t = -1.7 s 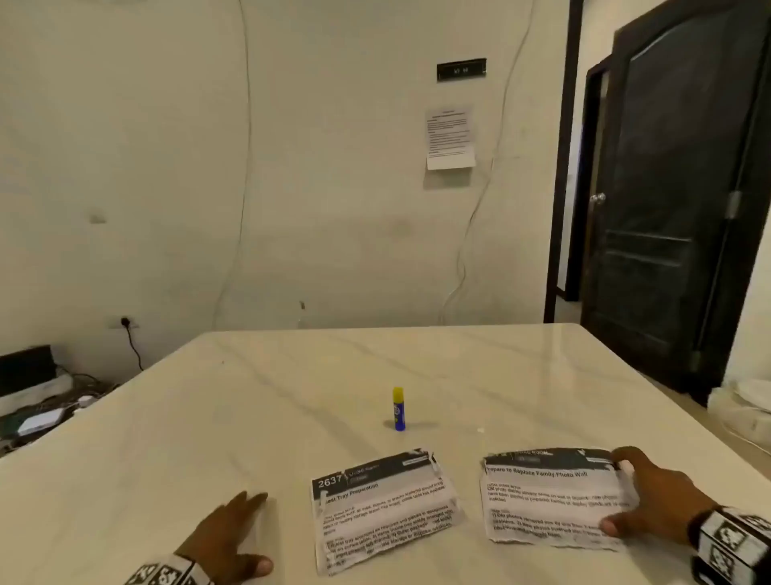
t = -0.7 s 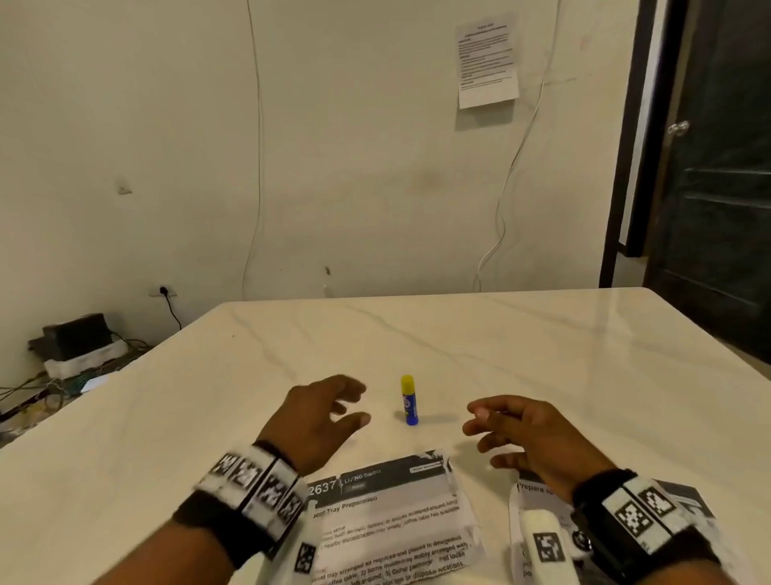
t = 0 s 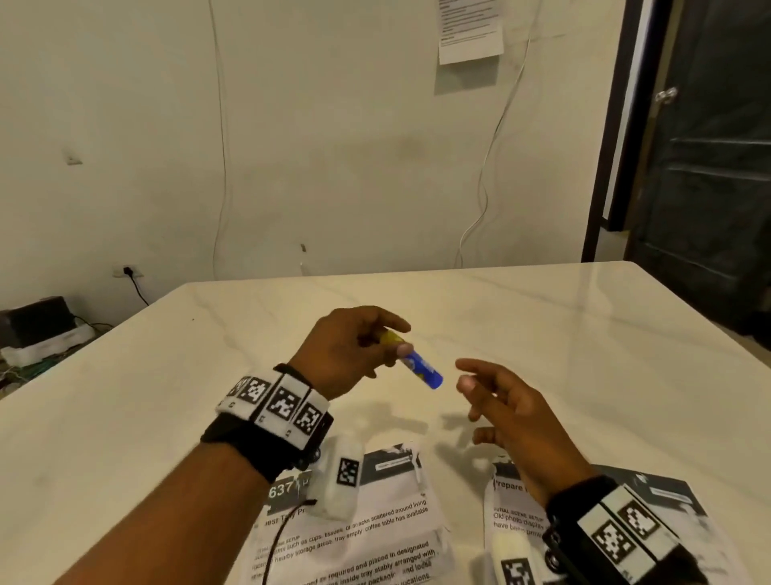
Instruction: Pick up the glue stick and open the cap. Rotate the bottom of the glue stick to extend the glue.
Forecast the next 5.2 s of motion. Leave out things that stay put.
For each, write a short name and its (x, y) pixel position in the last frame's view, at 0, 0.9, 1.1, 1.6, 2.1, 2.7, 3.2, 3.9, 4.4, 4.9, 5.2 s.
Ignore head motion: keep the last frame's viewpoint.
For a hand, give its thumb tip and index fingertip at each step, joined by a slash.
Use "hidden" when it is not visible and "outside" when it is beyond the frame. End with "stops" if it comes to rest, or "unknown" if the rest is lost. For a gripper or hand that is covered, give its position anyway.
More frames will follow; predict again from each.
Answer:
blue glue stick: (420, 367) (421, 400) (437, 385) (436, 390) (435, 385) (442, 382) stops
yellow glue stick cap: (390, 340) (381, 369) (358, 375) (316, 387) (311, 412) stops
left hand: (408, 345)/(408, 329) (373, 353)/(388, 362) (314, 303)/(315, 306) (322, 395)/(324, 379) (342, 390)/(347, 358) (447, 382)/(456, 379) (429, 379)/(441, 372) (434, 382)/(444, 369) stops
right hand: (466, 376)/(457, 362) (437, 407)/(421, 423) (452, 397)/(433, 406) (447, 398)/(429, 411) (451, 389)/(428, 398) (464, 378)/(435, 378) (464, 392)/(454, 393) (474, 377)/(455, 403) (474, 379)/(455, 395) (461, 392)/(456, 381) (477, 373)/(453, 400)

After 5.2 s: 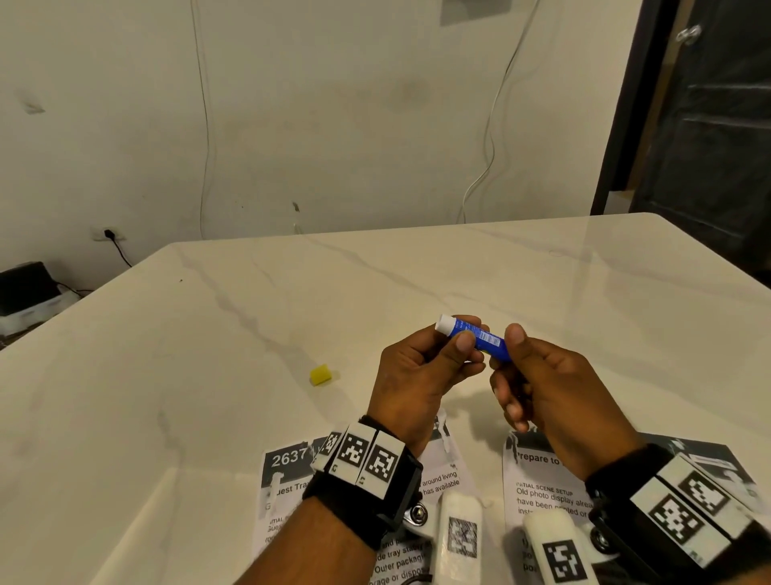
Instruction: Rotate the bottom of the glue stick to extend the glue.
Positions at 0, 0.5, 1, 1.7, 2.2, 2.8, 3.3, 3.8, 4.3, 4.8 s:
right hand: (516, 328)/(485, 359) (513, 328)/(484, 356) (519, 324)/(489, 362) (525, 322)/(496, 378) (516, 325)/(495, 375) (515, 326)/(492, 380) (512, 328)/(490, 380) (509, 332)/(491, 368) (503, 336)/(488, 359) (498, 340)/(488, 355)

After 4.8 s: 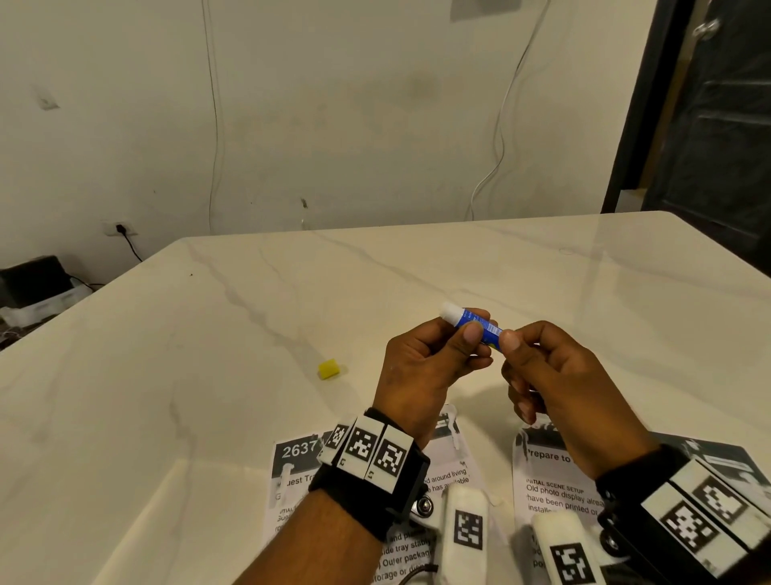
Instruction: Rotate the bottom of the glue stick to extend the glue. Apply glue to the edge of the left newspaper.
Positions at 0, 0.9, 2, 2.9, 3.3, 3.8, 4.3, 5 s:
blue glue stick: (478, 327) (481, 327) (505, 318) (457, 561) (419, 561) (278, 485) (271, 466) (273, 446)
printed paper sheet numbered 2637: (373, 504) (373, 504) (373, 504) (378, 552) (351, 517) stops
left hand: (474, 329)/(484, 317) (477, 329)/(483, 314) (353, 454)/(357, 419) (294, 584)/(325, 494) (289, 492)/(310, 406) (270, 479)/(306, 399) (260, 475)/(304, 405) (258, 472)/(301, 408)
right hand: (508, 335)/(497, 350) (511, 330)/(480, 346) (541, 317)/(502, 347) outside/(475, 569) (445, 544)/(426, 540) (288, 471)/(281, 474) (264, 456)/(261, 446) (267, 439)/(265, 430)

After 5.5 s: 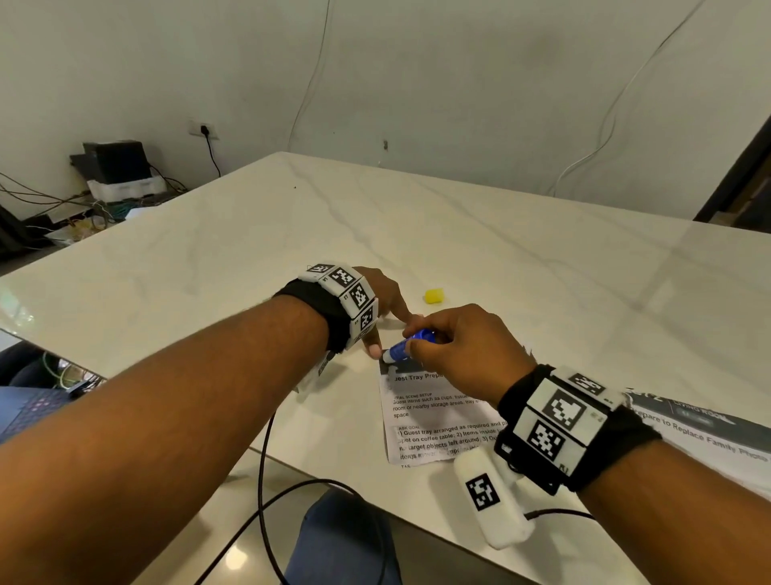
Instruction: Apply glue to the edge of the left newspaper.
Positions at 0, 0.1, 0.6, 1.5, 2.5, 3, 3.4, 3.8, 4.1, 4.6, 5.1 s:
blue glue stick: (410, 346) (413, 353) (423, 390) (418, 401) (449, 435) (465, 436) (471, 431) (496, 429) (519, 394) (519, 410) (511, 422)
printed paper sheet numbered 2637: (458, 404) (458, 404) (458, 404) (458, 404) (458, 404) (458, 404) (458, 404) (465, 384) (456, 392) (489, 418) (495, 421)
left hand: (375, 358)/(414, 320) (376, 355)/(416, 316) (376, 357)/(419, 315) (375, 360)/(417, 316) (383, 353)/(417, 320) (373, 356)/(419, 319) (376, 360)/(417, 320) (376, 359)/(419, 320) (372, 361)/(418, 319) (410, 431)/(406, 318) (405, 463)/(414, 334)
right hand: (409, 339)/(403, 336) (403, 349)/(402, 346) (415, 376)/(413, 380) (419, 395)/(409, 388) (452, 432)/(442, 424) (468, 433)/(456, 425) (471, 437)/(458, 421) (492, 426)/(487, 422) (532, 386)/(521, 382) (535, 400)/(522, 395) (528, 411)/(515, 404)

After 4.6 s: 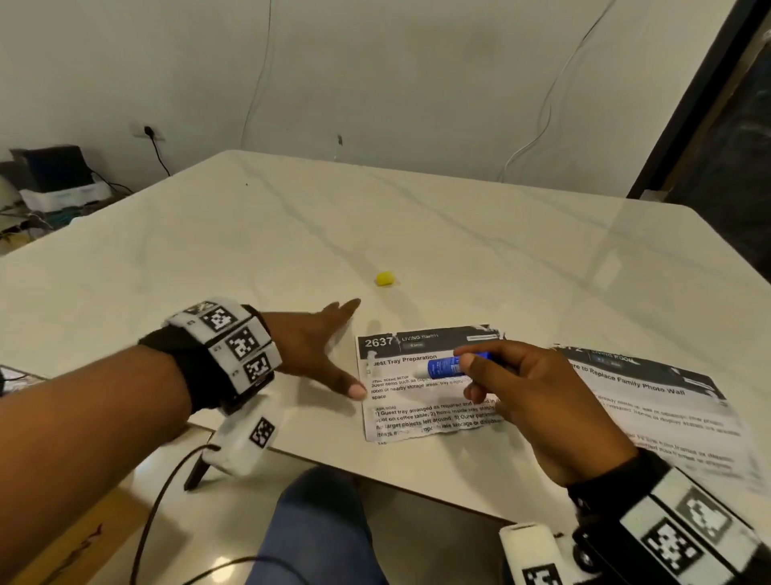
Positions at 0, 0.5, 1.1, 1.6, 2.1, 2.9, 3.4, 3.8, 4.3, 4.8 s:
blue glue stick: (453, 365) (446, 376) (430, 394) (426, 400) (475, 402) (511, 383) (570, 384) (541, 387) (437, 331) (395, 327)
left hand: (362, 397)/(357, 299) (360, 428)/(366, 313) (358, 427)/(370, 319) (364, 419)/(370, 319) (366, 417)/(370, 318) (364, 420)/(369, 318) (365, 418)/(371, 318) (363, 421)/(371, 320) (364, 420)/(370, 320) (362, 425)/(352, 341)
right hand: (465, 355)/(454, 352) (459, 365)/(449, 360) (435, 390)/(427, 382) (428, 395)/(424, 385) (471, 395)/(465, 391) (509, 377)/(505, 378) (564, 376)/(562, 378) (542, 375)/(538, 379) (443, 326)/(432, 321) (399, 319)/(390, 317)

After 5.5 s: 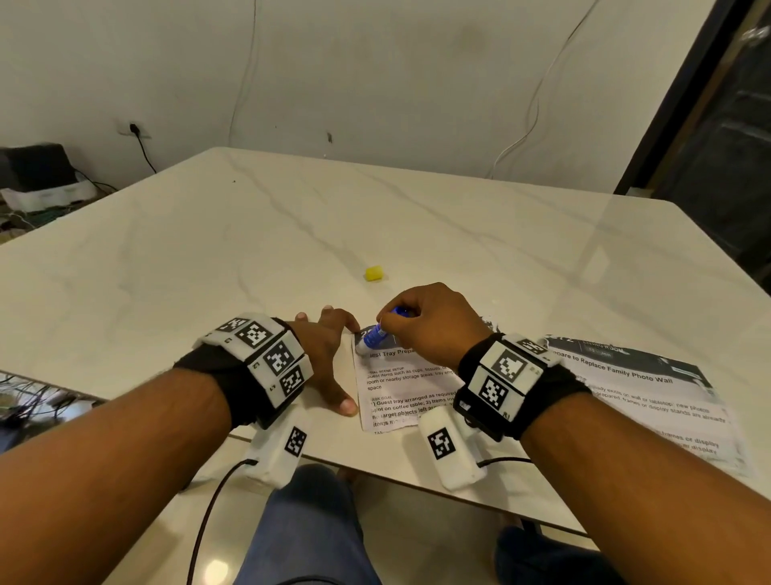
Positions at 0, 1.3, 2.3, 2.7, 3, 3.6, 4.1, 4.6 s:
blue glue stick: (383, 330) (393, 310) (473, 309) (485, 303) (504, 305) (526, 321) (528, 326) (524, 328)
left hand: (353, 405)/(355, 327) (361, 415)/(354, 326) stops
right hand: (383, 314)/(379, 319) (396, 300)/(391, 301) (471, 303)/(468, 301) (487, 296)/(483, 295) (504, 297)/(499, 296) (518, 312)/(517, 314) (520, 319)/(517, 323) (520, 325)/(515, 323)

